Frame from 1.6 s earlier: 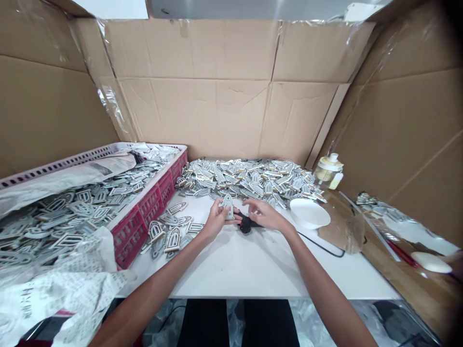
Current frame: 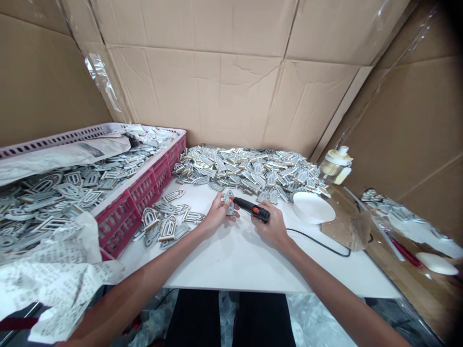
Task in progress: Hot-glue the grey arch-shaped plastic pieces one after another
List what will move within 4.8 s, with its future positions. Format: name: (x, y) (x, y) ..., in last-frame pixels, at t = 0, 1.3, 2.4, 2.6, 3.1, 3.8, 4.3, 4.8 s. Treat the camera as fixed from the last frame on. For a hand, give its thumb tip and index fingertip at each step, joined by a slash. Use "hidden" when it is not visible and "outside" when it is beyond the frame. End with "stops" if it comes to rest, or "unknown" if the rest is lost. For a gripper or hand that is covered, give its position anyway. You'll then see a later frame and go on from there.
black hot glue gun: (252, 208) (260, 203) (252, 212) (252, 213) (252, 211) stops
grey arch-shaped plastic piece: (229, 202) (231, 203) (226, 197) (226, 197) (227, 196) (227, 196) (229, 196) (220, 189)
left hand: (236, 199)/(230, 199) (237, 201)/(233, 200) (231, 193)/(226, 193) (233, 194)/(227, 193) (233, 195)/(227, 194) (233, 196)/(228, 194) (235, 197)/(231, 194) (225, 188)/(220, 184)
right hand: (254, 217)/(257, 219) (261, 210)/(261, 207) (256, 221)/(258, 219) (256, 220)/(258, 220) (256, 220)/(259, 219) (256, 219)/(257, 217) (255, 219)/(254, 218) (253, 220)/(254, 213)

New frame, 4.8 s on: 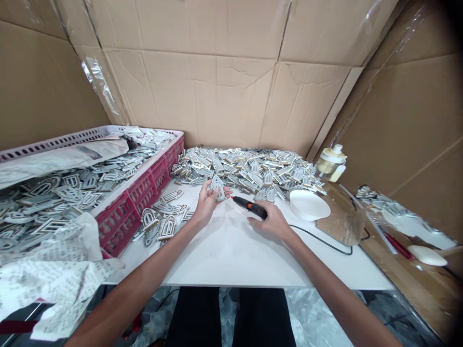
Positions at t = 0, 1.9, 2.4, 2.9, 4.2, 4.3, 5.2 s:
black hot glue gun: (251, 207) (245, 219) stops
grey arch-shaped plastic piece: (192, 216) (192, 216) (193, 199) (195, 177) (220, 199) (221, 198) (224, 196)
right hand: (251, 218)/(252, 211) (185, 202)/(182, 198) (186, 220)/(181, 215) (193, 179)/(185, 176) (297, 204)/(294, 201) unknown

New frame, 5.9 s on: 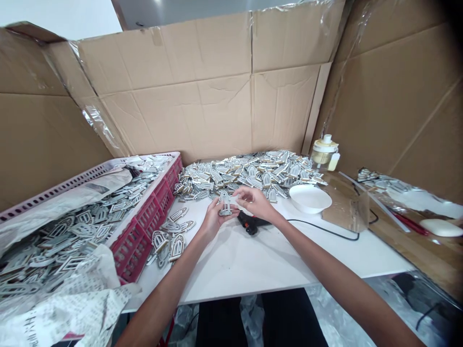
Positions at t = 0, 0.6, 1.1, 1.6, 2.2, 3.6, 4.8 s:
black hot glue gun: (250, 224) (250, 224) (250, 224) (250, 224) (253, 223) (255, 209) (260, 203)
grey arch-shaped plastic piece: (225, 204) (231, 209) (230, 207) (229, 209) (226, 207) (231, 211) (238, 214)
left hand: (226, 201)/(225, 201) (227, 198)/(238, 201) (232, 204)/(232, 199) (233, 206)/(230, 202) (230, 204)/(226, 199) (237, 208)/(236, 206) (243, 212)/(242, 210)
right hand: (236, 201)/(233, 198) (230, 206)/(228, 201) (230, 210)/(229, 197) (259, 205)/(259, 209) (267, 223)/(254, 212) (259, 216)/(260, 214) (263, 209)/(263, 208)

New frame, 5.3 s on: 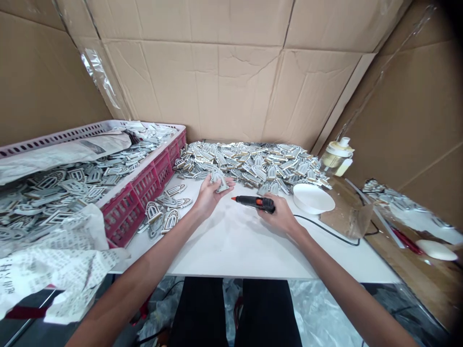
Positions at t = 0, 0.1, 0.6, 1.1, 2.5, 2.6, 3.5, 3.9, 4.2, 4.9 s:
black hot glue gun: (255, 202) (256, 206) (258, 202) (255, 202) (256, 202) (256, 199) (254, 204) (249, 208) stops
grey arch-shaped plastic piece: (218, 179) (218, 180) (226, 187) (228, 185) (229, 186) (230, 186) (221, 181) (221, 182) (225, 185) hidden
left hand: (224, 180)/(220, 177) (223, 180)/(218, 177) (233, 187)/(228, 184) (236, 188)/(230, 184) (237, 189)/(232, 185) (236, 190)/(233, 185) (224, 180)/(221, 175) (218, 175)/(217, 179) (219, 175)/(222, 179) (215, 174)/(220, 175)
right hand: (261, 210)/(263, 210) (261, 213)/(262, 212) (262, 210)/(263, 211) (260, 210)/(263, 211) (259, 209)/(262, 209) (259, 208)/(259, 208) (257, 212)/(254, 201) (264, 212)/(256, 197) (240, 202)/(241, 188) (247, 156)/(252, 147)

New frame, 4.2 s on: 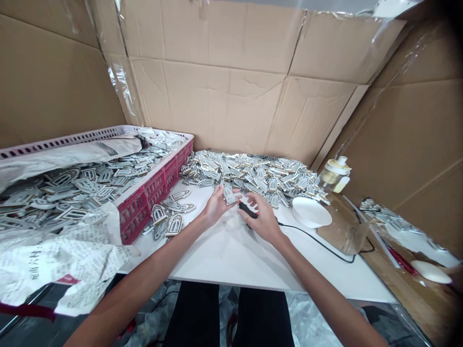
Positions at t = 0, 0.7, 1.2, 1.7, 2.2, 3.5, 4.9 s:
grey arch-shaped plastic piece: (187, 208) (187, 208) (187, 208) (191, 201) (196, 192) (231, 198) (235, 203)
right hand: (243, 210)/(244, 197) (250, 168)/(255, 160) (221, 170)/(219, 168) unknown

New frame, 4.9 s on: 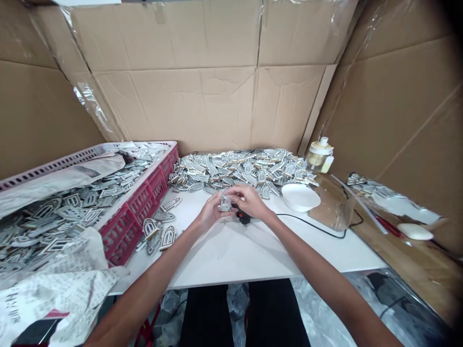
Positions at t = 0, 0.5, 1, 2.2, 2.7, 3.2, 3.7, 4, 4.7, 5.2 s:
black hot glue gun: (243, 216) (243, 216) (243, 216) (251, 202) (246, 207) (247, 206) (246, 207) (252, 200) (247, 210) (246, 210)
left hand: (224, 195)/(229, 194) (227, 198)/(232, 194) (227, 197)/(229, 194) (226, 202)/(224, 199) (230, 203)/(227, 200) (229, 204)/(227, 200) (229, 204)/(226, 200) (232, 207)/(229, 202) (225, 201)/(221, 197) (227, 200)/(222, 197)
right hand: (231, 197)/(224, 196) (229, 197)/(223, 201) (226, 203)/(219, 195) (253, 210)/(252, 207) (251, 214)/(253, 214) (251, 214)/(253, 215) (250, 214)/(251, 215) (256, 210)/(256, 204) (251, 217)/(254, 216) (252, 217)/(254, 215)

